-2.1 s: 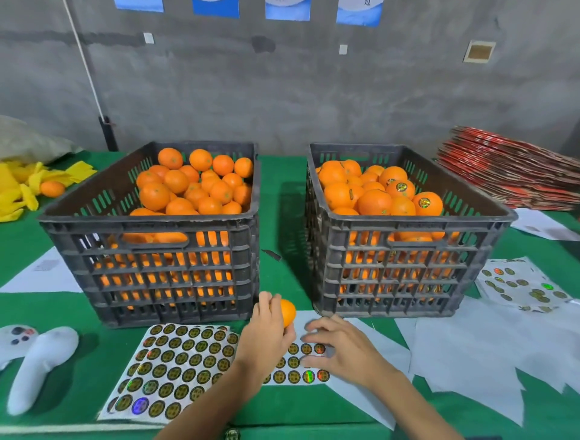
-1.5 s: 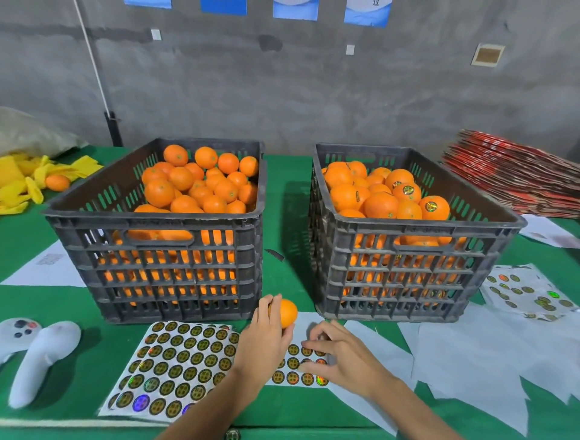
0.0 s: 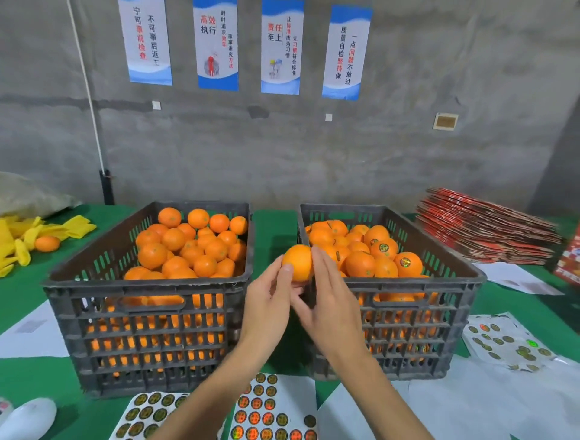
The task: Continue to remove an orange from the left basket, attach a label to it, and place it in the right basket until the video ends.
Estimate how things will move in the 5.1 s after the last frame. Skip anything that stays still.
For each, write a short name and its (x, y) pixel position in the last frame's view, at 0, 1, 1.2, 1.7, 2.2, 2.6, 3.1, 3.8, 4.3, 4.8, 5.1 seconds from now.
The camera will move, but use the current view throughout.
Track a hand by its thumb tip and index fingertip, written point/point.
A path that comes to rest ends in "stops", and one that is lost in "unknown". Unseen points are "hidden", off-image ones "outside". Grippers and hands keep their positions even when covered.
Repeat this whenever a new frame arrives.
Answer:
orange: (298, 263) (319, 232) (324, 254) stops
orange: hidden hidden (181, 275) (269, 271) (270, 375) (263, 379) (267, 383) (265, 382) (281, 302) (348, 223) (356, 229)
partly used sheet of round stickers: (276, 410) (276, 410) (276, 410) (276, 410) (276, 410) (269, 418) (270, 427) (272, 428) (283, 413) stops
left hand: (289, 266)/(294, 255) (186, 279)/(180, 258) (193, 280)/(183, 262) (274, 267)/(271, 249) (280, 375)/(269, 354) (271, 378)/(260, 359) (273, 382)/(264, 361) (271, 380)/(263, 360) (287, 297)/(282, 287) (289, 227)/(286, 216) (178, 261)/(163, 250)
right hand: (290, 285)/(315, 248) (321, 235)/(322, 229) (323, 236)/(321, 233) (266, 289)/(284, 253) (273, 405)/(278, 369) (273, 432)/(274, 421) (279, 422)/(277, 421) (284, 404)/(280, 414) (299, 303)/(297, 288) (339, 233)/(360, 213) (358, 234)/(363, 214)

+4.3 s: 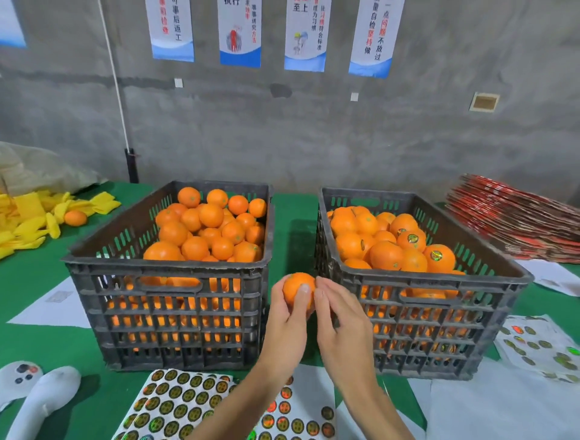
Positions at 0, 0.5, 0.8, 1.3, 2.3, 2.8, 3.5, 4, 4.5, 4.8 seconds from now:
orange: (299, 290) (374, 211) (382, 217) stops
orange: hidden hidden hidden (253, 213) (271, 369) (272, 370) (291, 316) (369, 218) (399, 232) (399, 232)
partly used sheet of round stickers: (299, 406) (299, 406) (299, 406) (299, 406) (290, 423) (291, 420) (293, 408) stops
left hand: (307, 287)/(302, 276) (312, 212)/(309, 200) (196, 242)/(182, 230) (274, 217)/(255, 191) (275, 361)/(269, 345) (276, 361)/(271, 344) (289, 305)/(291, 295) (312, 215)/(307, 204) (247, 266)/(259, 241) (251, 237)/(248, 213)
right hand: (319, 294)/(318, 278) (366, 221)/(392, 199) (386, 222)/(393, 201) (304, 245)/(310, 215) (287, 408)/(287, 383) (286, 394)/(284, 391) (304, 327)/(302, 302) (364, 231)/(383, 207) (354, 226)/(353, 216) (356, 225)/(352, 216)

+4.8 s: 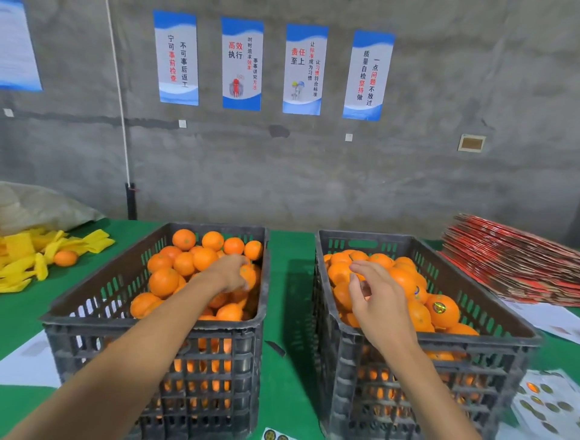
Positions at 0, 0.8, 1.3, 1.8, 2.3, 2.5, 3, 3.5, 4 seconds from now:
orange: (245, 277) (280, 421) outside outside (262, 437) (275, 412) (337, 292) (365, 271) hidden
left hand: (245, 285)/(243, 259) (297, 435)/(273, 393) outside/(255, 425) outside/(255, 423) (272, 439)/(258, 421) (282, 409)/(277, 398) (336, 299)/(334, 289) (251, 287)/(249, 267) (220, 297)/(213, 270)
right hand: (354, 278)/(350, 267) outside/(298, 404) outside outside (301, 419)/(296, 424) (296, 402)/(288, 396) (327, 316)/(361, 276) (363, 273)/(363, 257) (356, 276)/(357, 269)

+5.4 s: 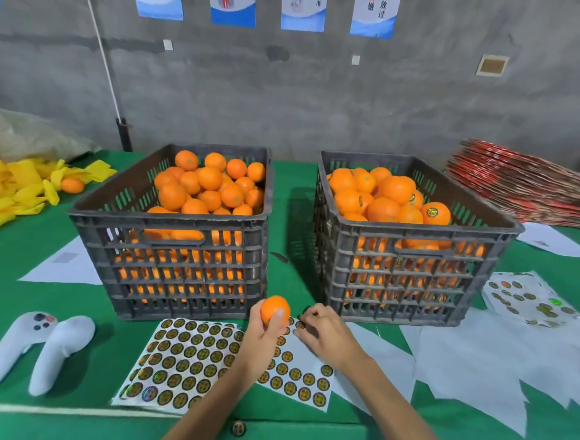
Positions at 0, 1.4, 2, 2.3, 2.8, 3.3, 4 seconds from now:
orange: (275, 311) (283, 284) (368, 179) (380, 165) (402, 175) stops
orange: hidden hidden hidden hidden hidden (232, 165) (282, 303)
partly used sheet of round stickers: (297, 365) (288, 315) stops
left hand: (283, 313)/(274, 300) (288, 277)/(283, 271) (324, 182)/(319, 171) (233, 195)/(222, 177) (185, 191)/(182, 186) (237, 179)/(230, 148) (294, 312)/(277, 285)
right hand: (295, 325)/(302, 317) (300, 273)/(294, 272) (360, 186)/(385, 154) (371, 174)/(374, 159) (353, 179)/(363, 161) (341, 180)/(344, 163) (299, 310)/(291, 309)

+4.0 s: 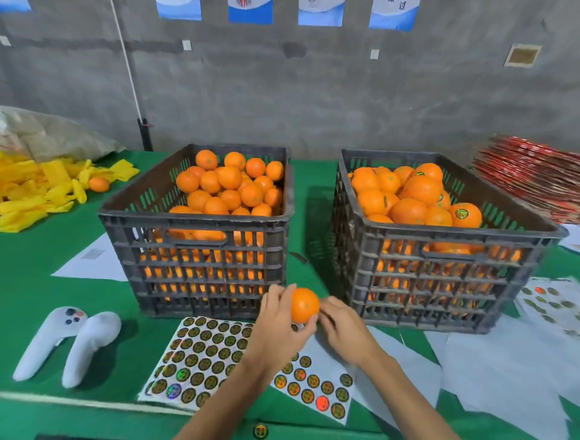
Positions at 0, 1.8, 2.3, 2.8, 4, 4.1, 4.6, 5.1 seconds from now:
orange: (303, 305) (394, 161) (394, 181) stops
left hand: (315, 315)/(297, 286) (325, 174)/(319, 142) unknown
right hand: (319, 312)/(311, 311) (385, 173)/(417, 142) (406, 176)/(404, 171) (404, 174)/(400, 172) (297, 342)/(295, 334) (300, 337)/(297, 335) (298, 337)/(298, 329) (304, 332)/(299, 334)

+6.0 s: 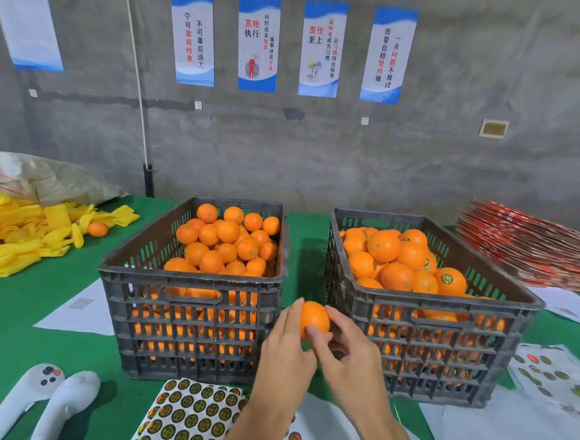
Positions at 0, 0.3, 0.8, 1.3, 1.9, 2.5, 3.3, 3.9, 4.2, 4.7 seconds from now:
orange: (314, 320) (377, 243) (451, 276) (451, 276) (451, 276) (451, 276) (451, 276) hidden hidden hidden
orange: hidden hidden hidden (234, 224) (309, 343) (261, 393) (302, 323) (432, 239) (410, 234) (410, 235)
orange: hidden hidden hidden hidden hidden hidden hidden hidden (234, 228) (260, 202)
partly used sheet of round stickers: (319, 420) (319, 420) (319, 420) (319, 420) (319, 420) outside (317, 413) hidden hidden hidden
left hand: (322, 330)/(301, 291) (359, 271)/(358, 223) (230, 251)/(227, 234) (244, 239)/(236, 217) (324, 360)/(318, 319) (270, 388)/(254, 372) (306, 319)/(295, 300) (267, 226)/(260, 207) (235, 239)/(240, 214) (265, 215)/(263, 190)
right hand: (312, 331)/(320, 309) (369, 252)/(393, 230) (396, 243)/(401, 229) (401, 239)/(403, 228) (332, 333)/(316, 327) (280, 421)/(279, 405) (321, 320)/(313, 304) (425, 240)/(432, 213) (406, 244)/(413, 223) (404, 240)/(410, 221)

